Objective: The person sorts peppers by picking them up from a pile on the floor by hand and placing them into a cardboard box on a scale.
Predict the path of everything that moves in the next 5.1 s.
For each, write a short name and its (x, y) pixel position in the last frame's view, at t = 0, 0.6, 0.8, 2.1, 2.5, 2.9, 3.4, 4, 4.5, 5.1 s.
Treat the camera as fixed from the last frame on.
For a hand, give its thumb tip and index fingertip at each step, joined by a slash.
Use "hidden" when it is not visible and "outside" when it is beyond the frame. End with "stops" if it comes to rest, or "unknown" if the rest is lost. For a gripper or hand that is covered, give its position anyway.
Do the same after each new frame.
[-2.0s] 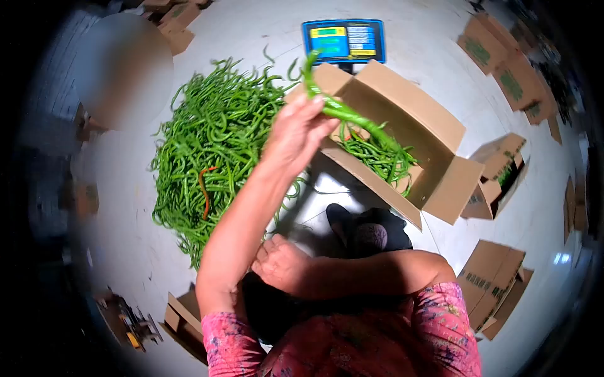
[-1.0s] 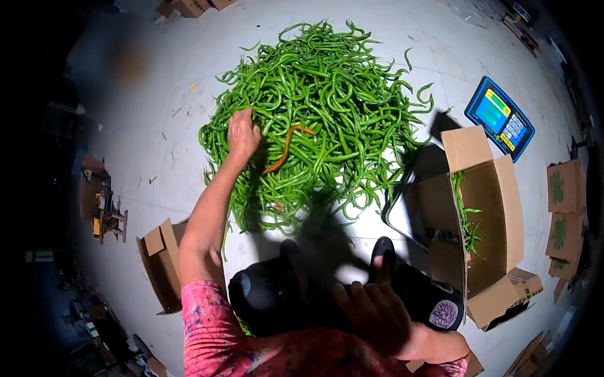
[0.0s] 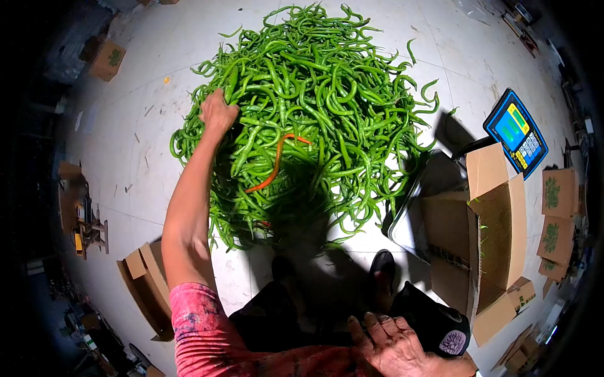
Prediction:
bunch of green peppers: hidden (259, 150) (261, 151) (274, 154) (263, 275) (326, 350) (371, 351) (330, 313) (292, 307) (353, 277)
bunch of curled green peppers: hidden hidden hidden hidden hidden hidden (415, 337) (442, 276) (466, 270) (535, 278)
long hooked green pepper: hidden hidden hidden hidden (147, 176) (181, 353) (266, 323) (232, 297) (193, 301) (341, 228)
left hand: (232, 106)/(221, 93) (240, 157)/(236, 130) (247, 160)/(250, 131) (255, 170)/(254, 151) (276, 260)/(298, 221) (340, 353)/(374, 298) (389, 328)/(396, 292) (368, 309)/(374, 283) (295, 301)/(317, 271) (380, 295)/(375, 263)
right hand: (372, 345)/(359, 318) (372, 347)/(358, 321) (369, 348)/(357, 322) (367, 358)/(356, 339) (379, 368)/(382, 358) (357, 375)/(360, 355) outside/(381, 357) (418, 301)/(415, 274) (455, 287)/(453, 249) (538, 278)/(545, 249)

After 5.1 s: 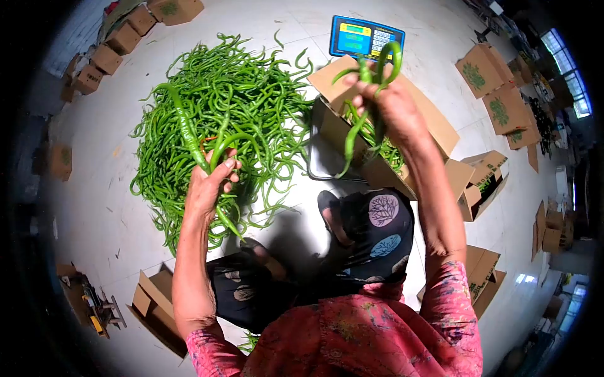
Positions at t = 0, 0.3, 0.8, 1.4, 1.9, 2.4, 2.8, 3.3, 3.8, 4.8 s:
bunch of green peppers: (215, 158) (225, 155) (225, 160) (234, 152) (267, 143) (274, 142) (287, 151) (293, 156) (333, 121) (361, 93)
bunch of curled green peppers: (370, 90) (388, 86) hidden hidden hidden hidden hidden hidden hidden hidden
long hooked green pepper: (187, 129) (198, 125) (190, 124) (200, 123) (177, 121) (276, 129) (268, 131) (280, 43) hidden hidden
left hand: (233, 160)/(234, 153) (244, 160)/(244, 153) (250, 157)/(250, 145) (239, 155)/(255, 147) (216, 155)/(213, 139) (239, 176)/(242, 150) (260, 188)/(257, 163) (261, 111)/(263, 99) (283, 101)/(278, 103) (369, 65)/(350, 52)
right hand: (360, 83)/(359, 69) (393, 91)/(395, 73) (270, 181)/(269, 172) (241, 187)/(234, 171) (251, 155)/(250, 146) (262, 157)/(256, 138) (263, 155)/(263, 143) (282, 142)/(277, 143) (319, 120)/(312, 109) (350, 109)/(353, 89)

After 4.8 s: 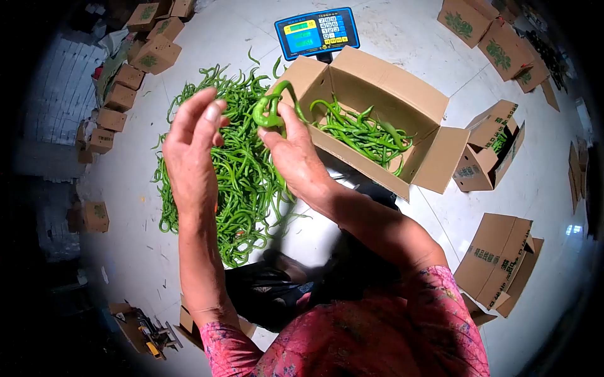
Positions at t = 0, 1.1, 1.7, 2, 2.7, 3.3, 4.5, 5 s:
bunch of green peppers: (272, 109) (310, 76) (398, 136) hidden hidden hidden hidden hidden
left hand: (218, 106)/(218, 92) (313, 89)/(318, 85) (391, 145)/(395, 128) (415, 148)/(418, 137) (321, 112)/(325, 112) (330, 85)/(342, 70) (188, 190)/(185, 185) (172, 174)/(167, 162)
right hand: (262, 130)/(264, 109) (276, 257)/(274, 243) (282, 268)/(268, 242) (295, 298)/(286, 294) (309, 297)/(291, 282) (280, 263)/(292, 257) (256, 256)/(240, 246) (249, 253)/(233, 236)

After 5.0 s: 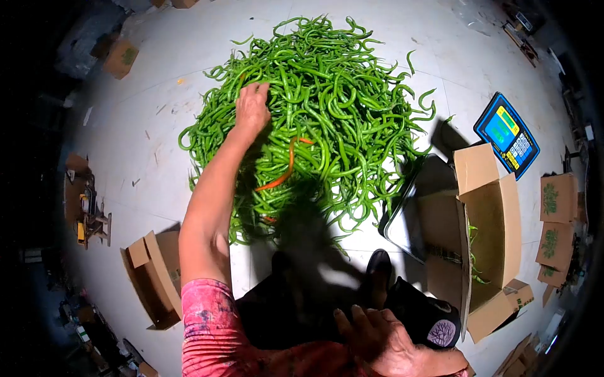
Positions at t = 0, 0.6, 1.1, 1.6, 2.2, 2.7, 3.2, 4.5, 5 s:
bunch of green peppers: hidden hidden (269, 100) (198, 88) (158, 200) (218, 306) (246, 316) (279, 246) (343, 317)
curved green pepper: hidden hidden hidden hidden hidden hidden (349, 298) (500, 269) hidden
left hand: (260, 104)/(266, 85) (267, 95)/(278, 83) (261, 110)/(269, 93) (208, 82)/(200, 66) (104, 156)/(125, 108) (144, 277)/(168, 238) (185, 289)/(215, 274) (259, 213)/(279, 191) (354, 313)/(379, 267)
right hand: (354, 341)/(346, 310) (361, 315)/(350, 285) (366, 318)/(355, 288) (358, 331)/(349, 308) (357, 321)/(347, 312) (368, 299)/(384, 257) (349, 308)/(355, 299) (524, 274)/(521, 258) (398, 330)/(408, 281)

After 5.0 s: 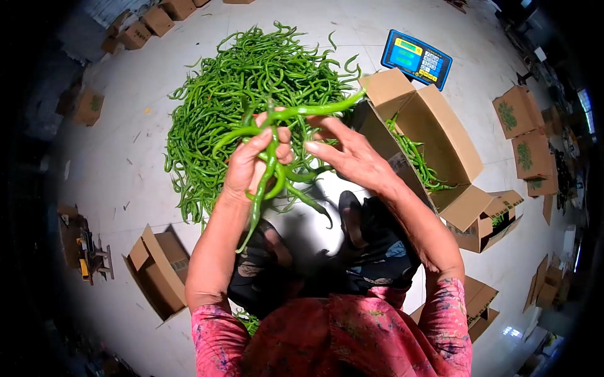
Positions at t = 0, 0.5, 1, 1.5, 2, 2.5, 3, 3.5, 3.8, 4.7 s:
bunch of green peppers: (271, 151) (274, 154) (259, 160) (259, 165) (273, 163) (253, 164) (291, 148) (333, 137) (301, 149) (330, 126)
left hand: (268, 131)/(280, 111) (275, 138)/(283, 121) (259, 140)/(264, 123) (267, 142)/(269, 130) (278, 142)/(278, 131) (232, 121)/(249, 118) (272, 118)/(281, 110) (253, 117)/(263, 95) (256, 120)/(263, 100) (207, 118)/(221, 104)
right hand: (310, 145)/(310, 123) (283, 150)/(279, 123) (297, 146)/(303, 130) (308, 132)/(307, 136) (290, 154)/(286, 153) (330, 115)/(324, 116) (288, 155)/(286, 147) (321, 128)/(315, 129) (292, 163)/(286, 150) (321, 120)/(313, 119)

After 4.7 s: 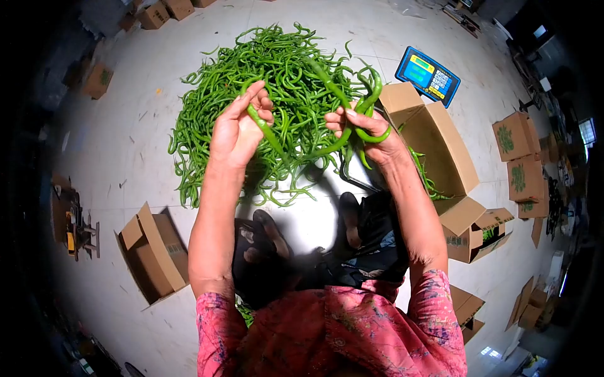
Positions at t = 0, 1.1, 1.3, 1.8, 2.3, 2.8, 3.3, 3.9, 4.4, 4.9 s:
bunch of green peppers: (357, 118) (330, 121) (300, 122) (273, 106) (289, 116) (458, 120) (461, 168) hidden hidden hidden
left hand: (245, 93)/(260, 84) (334, 132)/(331, 122) (313, 120)/(320, 115) (268, 96)/(273, 86) (300, 105)/(297, 92) (450, 117)/(463, 106) (440, 143)/(450, 130) (254, 194)/(253, 187) (370, 117)/(366, 110) (430, 146)/(435, 141)
right hand: (349, 112)/(340, 112) (323, 124)/(330, 100) (312, 137)/(309, 113) (289, 210)/(279, 196) (306, 218)/(304, 216) (326, 213)/(329, 201) (351, 207)/(354, 195) (337, 199)/(340, 186) (328, 196)/(331, 189) (355, 233)/(352, 224)

